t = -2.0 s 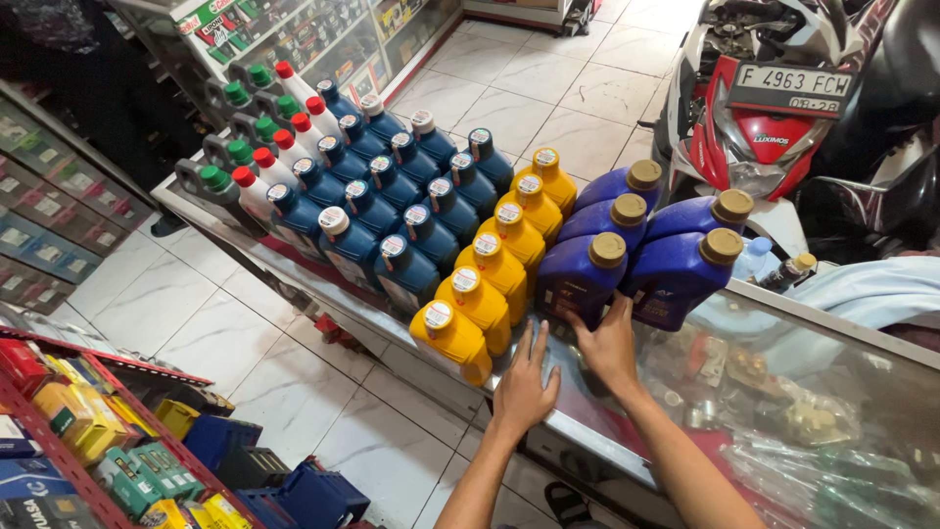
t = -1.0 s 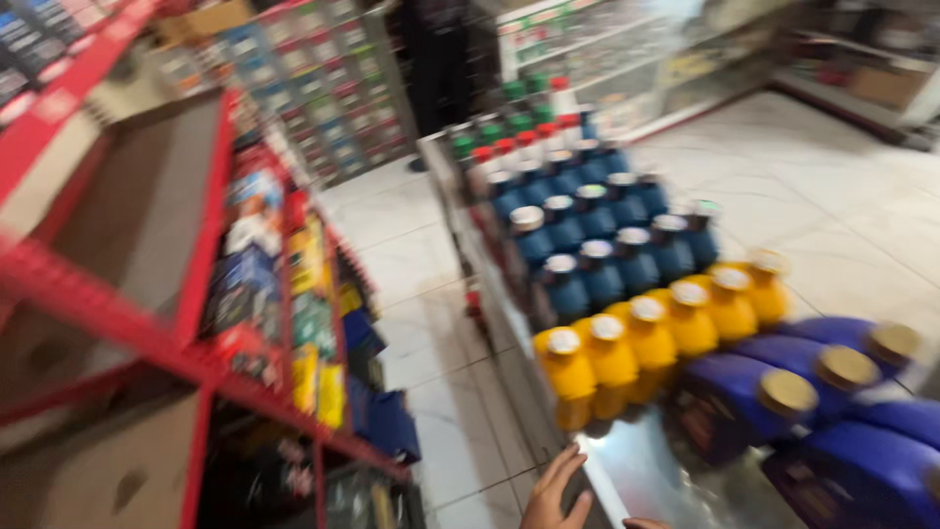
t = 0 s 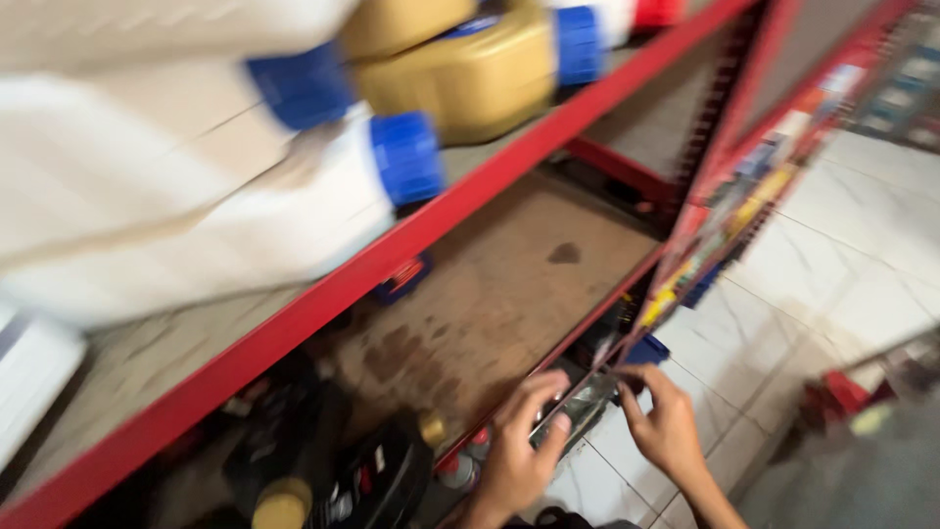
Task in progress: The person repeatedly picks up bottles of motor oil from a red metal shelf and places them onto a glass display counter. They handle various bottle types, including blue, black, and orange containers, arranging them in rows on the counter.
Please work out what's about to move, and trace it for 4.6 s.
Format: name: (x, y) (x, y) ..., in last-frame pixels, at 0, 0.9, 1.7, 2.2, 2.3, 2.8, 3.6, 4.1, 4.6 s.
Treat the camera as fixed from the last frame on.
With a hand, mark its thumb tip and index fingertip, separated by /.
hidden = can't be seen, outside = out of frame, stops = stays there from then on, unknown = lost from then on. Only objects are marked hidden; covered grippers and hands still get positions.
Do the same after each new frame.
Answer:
blue oil bottle with gold cap: (402, 276) (342, 260) (484, 297) (627, 430) (631, 439) (638, 459) outside outside outside
left hand: (560, 417)/(559, 384) (446, 356)/(408, 342) (448, 369)/(392, 338) (605, 453)/(587, 423) (606, 448)/(586, 425) (620, 491)/(600, 449) outside outside outside
right hand: (621, 388)/(620, 374) (334, 219)/(323, 172) (519, 228)/(514, 217) (637, 409)/(630, 382) (641, 416)/(638, 391) (676, 456)/(672, 401) outside outside outside

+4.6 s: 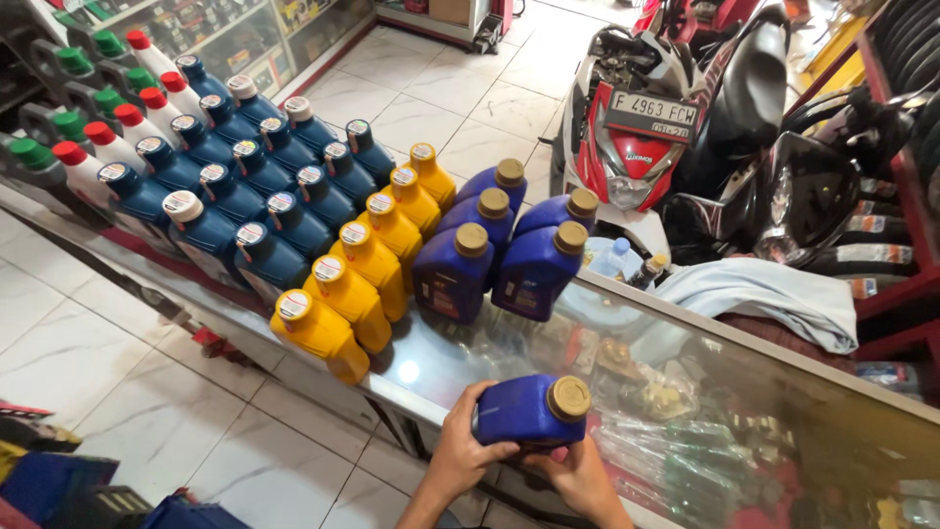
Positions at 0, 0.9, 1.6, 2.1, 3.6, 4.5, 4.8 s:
blue oil bottle with gold cap: (526, 413) (442, 305) (437, 301) (428, 303) hidden hidden hidden
left hand: (522, 445)/(493, 383) (438, 381)/(404, 326) (436, 379)/(411, 326) (435, 377)/(404, 327) outside outside unknown
right hand: (528, 458)/(532, 433) (444, 352)/(467, 330) (439, 348)/(464, 324) (437, 357)/(468, 320) (367, 525)/(354, 525) unknown

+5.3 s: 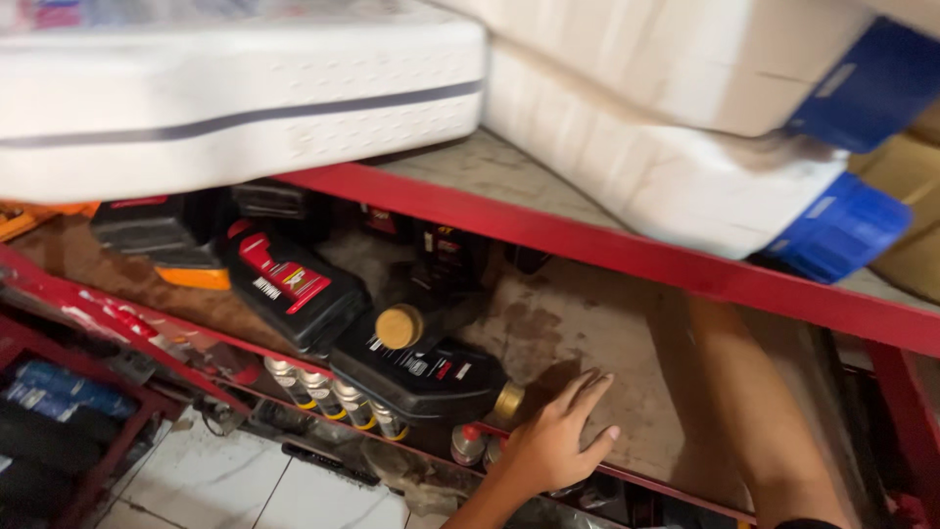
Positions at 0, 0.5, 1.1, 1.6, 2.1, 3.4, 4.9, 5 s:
blue oil bottle with gold cap: hidden (620, 293) outside outside outside hidden hidden hidden
left hand: (613, 433)/(606, 375) (618, 474)/(620, 399) outside outside outside outside outside outside
right hand: (663, 216)/(667, 207) (652, 259)/(667, 242) outside outside outside outside outside outside

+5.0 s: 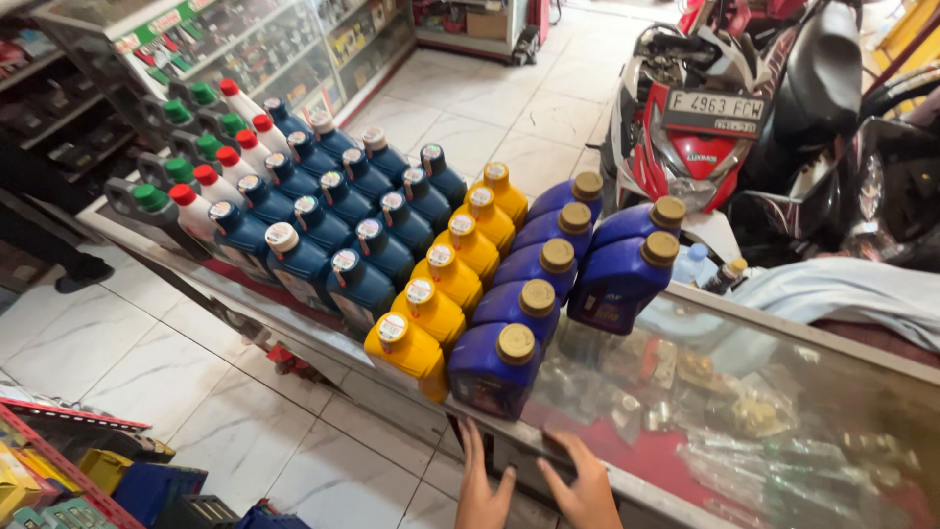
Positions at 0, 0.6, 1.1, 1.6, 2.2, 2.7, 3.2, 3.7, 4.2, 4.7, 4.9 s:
black oil bottle with gold cap: outside outside outside outside outside outside outside outside outside outside (641, 517)
left hand: (511, 470)/(468, 420) (532, 492)/(496, 464) outside outside unknown
right hand: (540, 463)/(549, 430) (589, 487)/(579, 479) (554, 474)/(550, 477) outside outside outside unknown

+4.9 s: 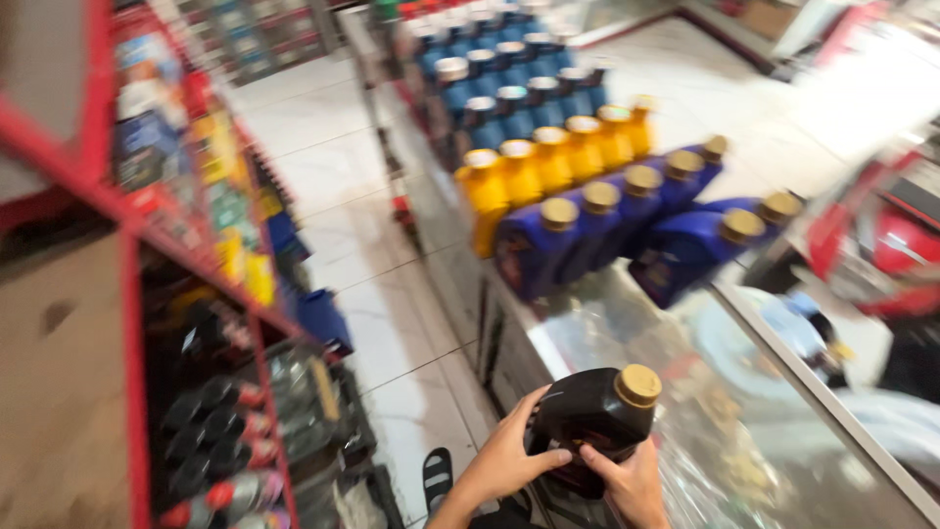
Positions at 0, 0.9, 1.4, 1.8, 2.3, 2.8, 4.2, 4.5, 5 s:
black oil bottle with gold cap: (587, 423) (664, 328) (652, 278) (633, 197) stops
black oil bottle with gold cap: hidden hidden hidden hidden hidden hidden outside outside (156, 466)
left hand: (567, 452)/(549, 381) (614, 353)/(612, 297) (607, 352)/(605, 299) (610, 355)/(608, 308) (554, 375)/(535, 329) (436, 435)/(409, 410) outside outside outside/(140, 524)
right hand: (581, 448)/(593, 412) (636, 359)/(687, 347) (624, 311)/(668, 309) (616, 379)/(648, 357) (578, 462)/(574, 437) (478, 387)/(470, 378) outside outside (274, 385)/(242, 372)

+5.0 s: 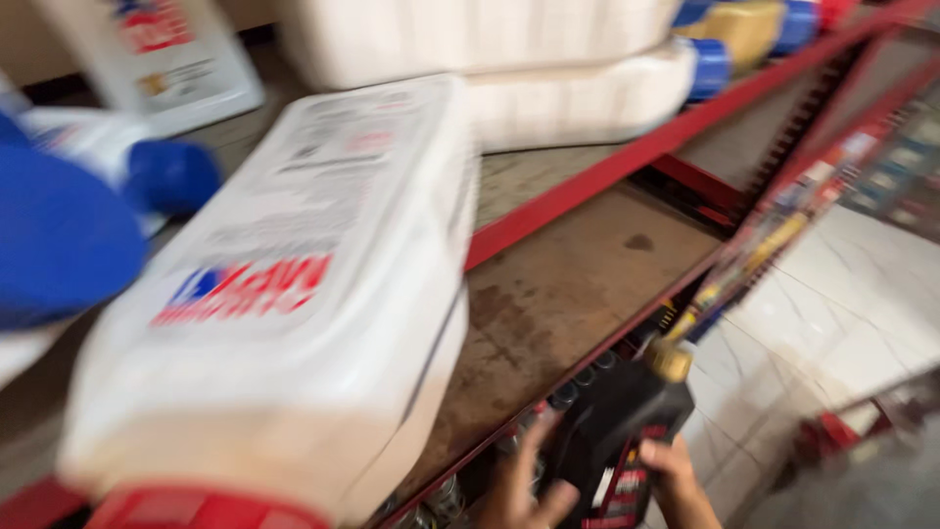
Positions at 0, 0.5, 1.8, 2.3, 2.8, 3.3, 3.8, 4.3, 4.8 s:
black oil bottle with gold cap: (617, 441) outside outside outside outside outside outside outside hidden
left hand: (562, 493)/(545, 420) outside outside outside outside outside outside outside (596, 509)/(601, 463)
right hand: (647, 451)/(634, 405) outside outside outside outside outside outside outside outside

